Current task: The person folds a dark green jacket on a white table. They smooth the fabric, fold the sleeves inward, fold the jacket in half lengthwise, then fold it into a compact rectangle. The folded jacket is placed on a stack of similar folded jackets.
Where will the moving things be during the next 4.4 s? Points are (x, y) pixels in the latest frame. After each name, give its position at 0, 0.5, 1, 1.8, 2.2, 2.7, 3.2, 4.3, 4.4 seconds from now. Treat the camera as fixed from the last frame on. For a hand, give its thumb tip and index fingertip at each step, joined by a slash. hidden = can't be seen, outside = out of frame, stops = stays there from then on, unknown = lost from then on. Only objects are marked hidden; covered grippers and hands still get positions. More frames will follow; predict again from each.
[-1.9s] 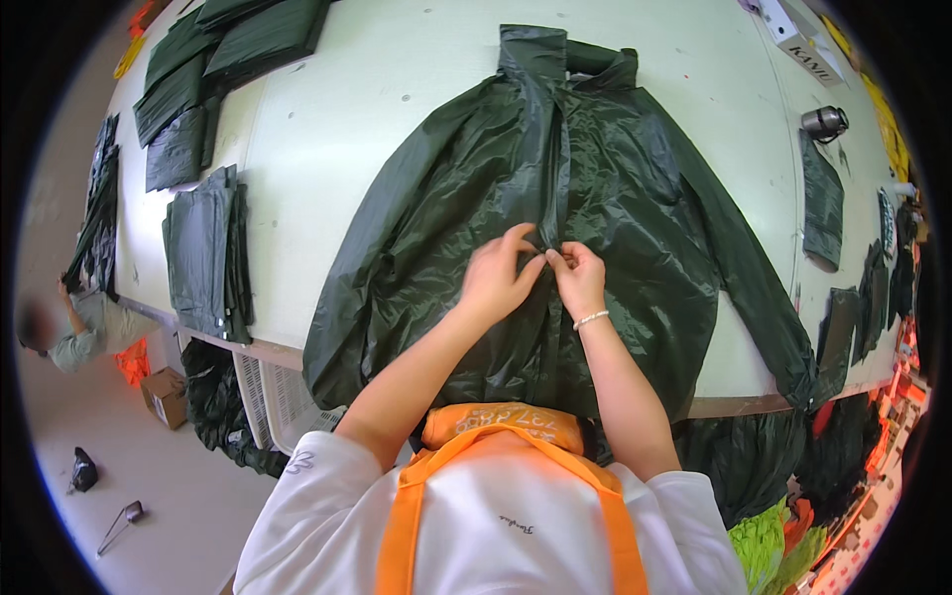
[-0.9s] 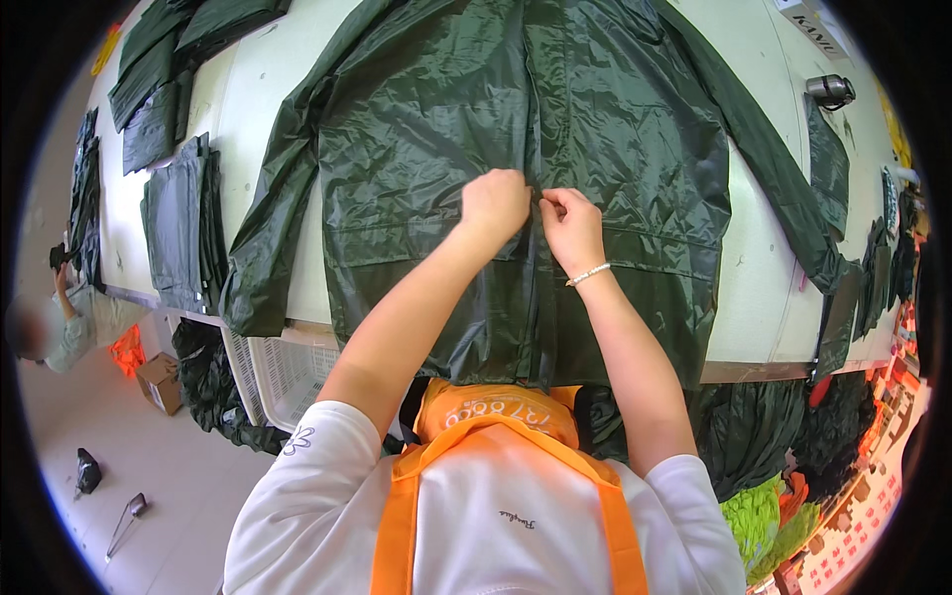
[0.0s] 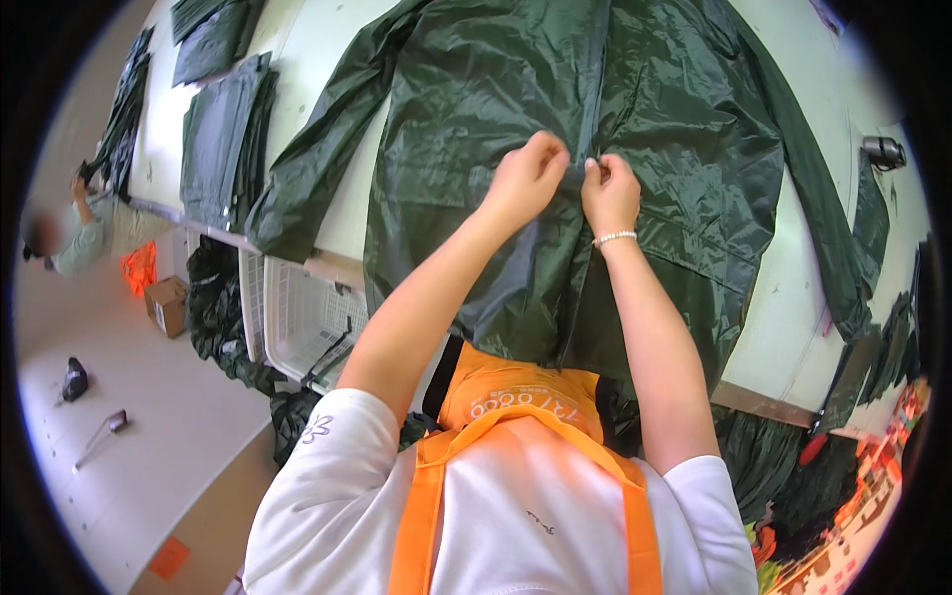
dark green rain jacket: (577, 156) (573, 212) (570, 201) (588, 168) (620, 161) (619, 253) (599, 491) (535, 175) (536, 164)
left hand: (563, 161)/(557, 170) (517, 331)/(512, 338) (530, 331)/(531, 335) (505, 322)/(502, 318) (488, 337)/(469, 356) (694, 245)/(694, 224) outside (421, 254)/(383, 201) (418, 201)/(388, 152)
right hand: (588, 161)/(597, 166) (547, 328)/(566, 290) (544, 345)/(551, 334) (644, 270)/(643, 263) (786, 145)/(791, 137) (704, 278)/(680, 260) (693, 372)/(693, 355) (666, 151)/(695, 118) (694, 168)/(727, 144)

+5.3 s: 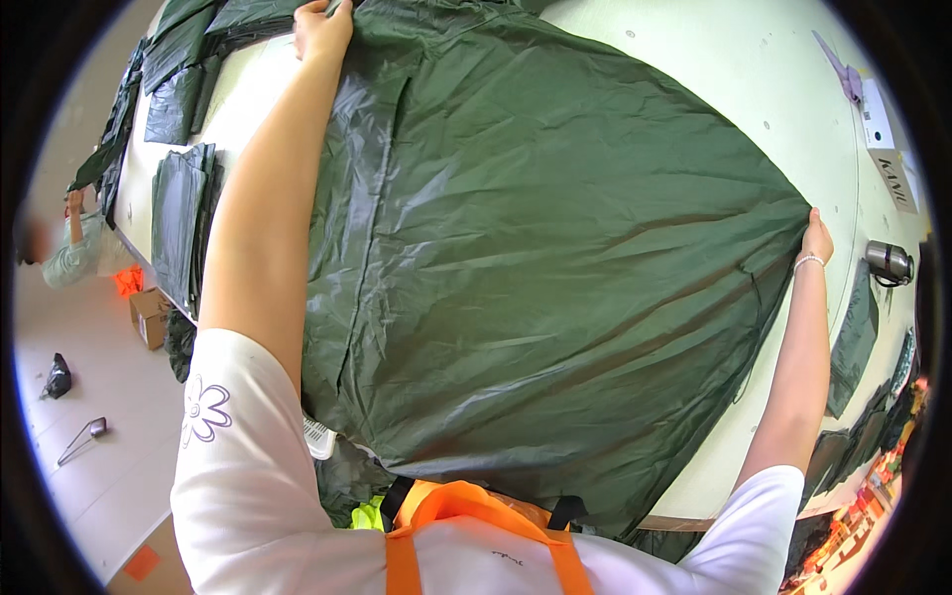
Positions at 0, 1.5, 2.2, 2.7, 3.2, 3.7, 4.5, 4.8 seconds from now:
dark green rain jacket: (528, 253) (474, 280) (469, 307) (479, 304) (490, 322) (480, 339) (499, 262) (492, 273)
left hand: (340, 9)/(316, 7) (298, 392)/(307, 391) (331, 400)/(330, 402) (300, 381)/(302, 377) (285, 387)/(297, 379) (260, 400)/(274, 394) (274, 291)/(266, 290) (271, 287)/(264, 289)

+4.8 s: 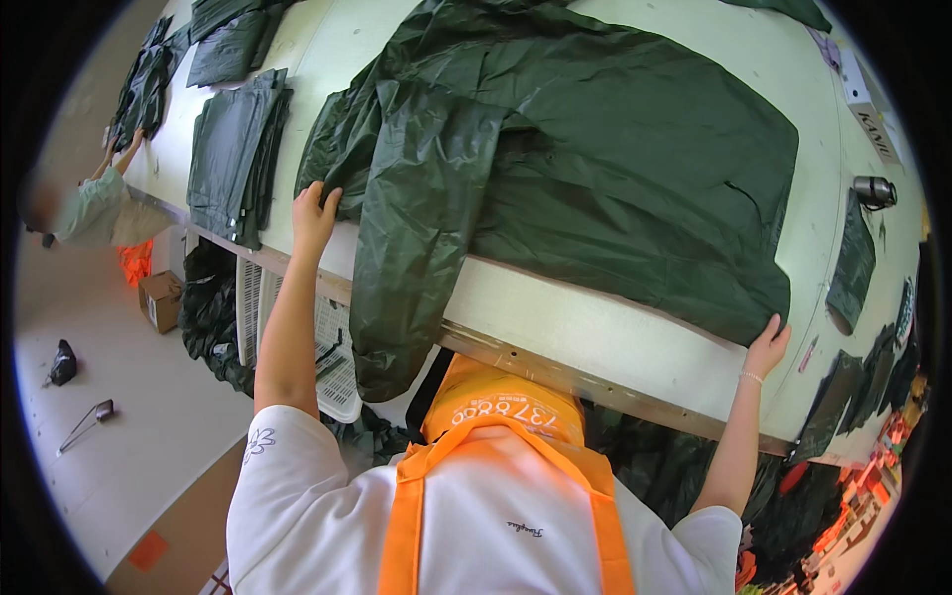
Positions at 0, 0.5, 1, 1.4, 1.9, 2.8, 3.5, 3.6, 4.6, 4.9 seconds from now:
dark green rain jacket: (558, 171) (545, 173) (533, 177) (536, 169) (593, 172) (604, 165) (559, 156) (559, 156) (543, 204) (549, 248)
left hand: (338, 193)/(329, 197) (343, 200)/(332, 201) (347, 207)/(336, 196) (342, 215)/(340, 204) (432, 227)/(443, 174) (515, 191)/(515, 139) (426, 61)/(400, 30) (421, 36)/(390, 13) (391, 221)/(377, 181) (404, 273)/(412, 259)
right hand: (773, 314)/(772, 317) (758, 285)/(771, 296) (392, 347)/(411, 321) (691, 294)/(702, 286) (740, 304)/(736, 309) (776, 327)/(769, 325) (731, 155)/(731, 130) (731, 134)/(727, 106) (662, 320)/(689, 278) (703, 355)/(722, 318)

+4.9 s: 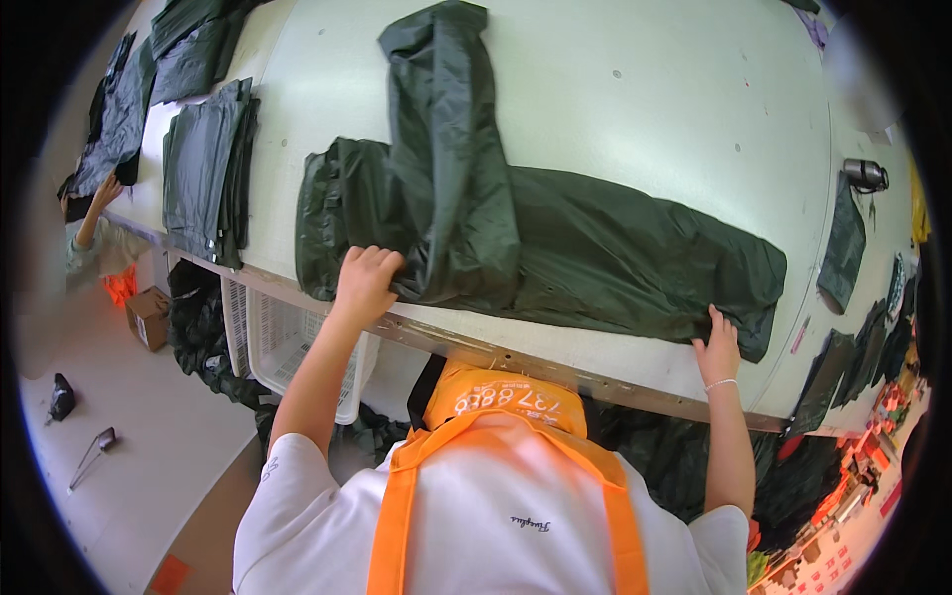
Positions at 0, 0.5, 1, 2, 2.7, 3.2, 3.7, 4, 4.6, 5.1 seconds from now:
dark green rain jacket: (535, 245) (497, 228) (498, 232) (557, 244) (579, 243) (531, 224) (472, 211) (457, 210) stops
left hand: (390, 284)/(397, 270) (413, 281)/(414, 269) (404, 268)/(388, 253) (455, 200)/(424, 149) (679, 314)/(705, 271) (614, 199)/(636, 227) (558, 195)/(551, 198) (513, 184)/(522, 192) (518, 201)/(509, 194) (522, 202)/(510, 194)
right hand: (696, 343)/(714, 306) (440, 10)/outside (890, 345)/(895, 324) (765, 265)/(765, 271) (740, 295)/(758, 294) (646, 280)/(676, 252) (519, 243)/(552, 220) (586, 208)/(607, 169) (636, 171)/(637, 156) (675, 142)/(671, 146)

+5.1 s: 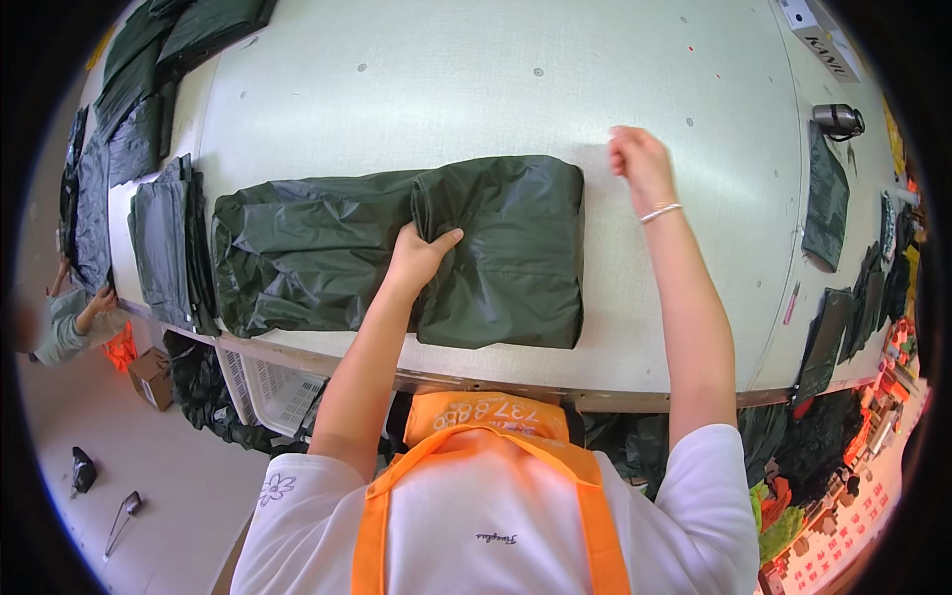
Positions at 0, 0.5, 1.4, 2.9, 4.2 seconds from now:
dark green rain jacket: (402, 253) (394, 254) (357, 261) (314, 268) (419, 245)
folded dark green rain pants: hidden hidden (209, 22) (408, 273) hidden
left hand: (460, 232)/(450, 223) (457, 229)/(452, 223) (442, 323)/(457, 229) (280, 244)/(260, 215) (452, 337)/(454, 332)
right hand: (613, 131)/(610, 136) (499, 256)/(497, 208) (311, 9)/(309, 22) (539, 239)/(570, 222) (520, 218)/(515, 194)

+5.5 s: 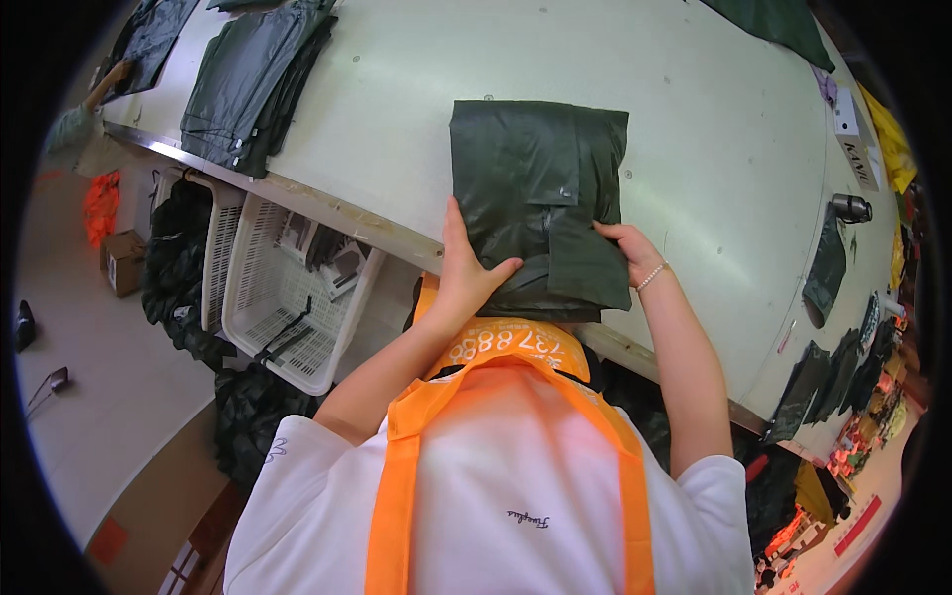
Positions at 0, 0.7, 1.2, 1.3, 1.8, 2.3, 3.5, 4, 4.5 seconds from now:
dark green rain jacket: (538, 205) (540, 208) (541, 178) (531, 144) (469, 86) (510, 90) (496, 179) (546, 248) hidden
flat dark green storage pouch: (250, 85) (250, 85) (250, 85) (250, 85) (250, 85) (322, 68) (517, 75) (509, 119) (514, 105)
left hand: (516, 260)/(448, 197) (487, 255)/(474, 247) (486, 227)/(460, 209) (480, 206)/(463, 188) (420, 152)/(416, 142) (378, 124)/(371, 95) (426, 161)/(432, 147) (484, 267)/(482, 257) (560, 234)/(564, 232)
right hand: (596, 215)/(586, 231) (587, 227)/(626, 218) (571, 225)/(583, 173) (535, 191)/(538, 142) (439, 132)/(482, 92) (495, 132)/(519, 95) (504, 220)/(523, 183) (534, 185)/(548, 183) (507, 180)/(527, 153)

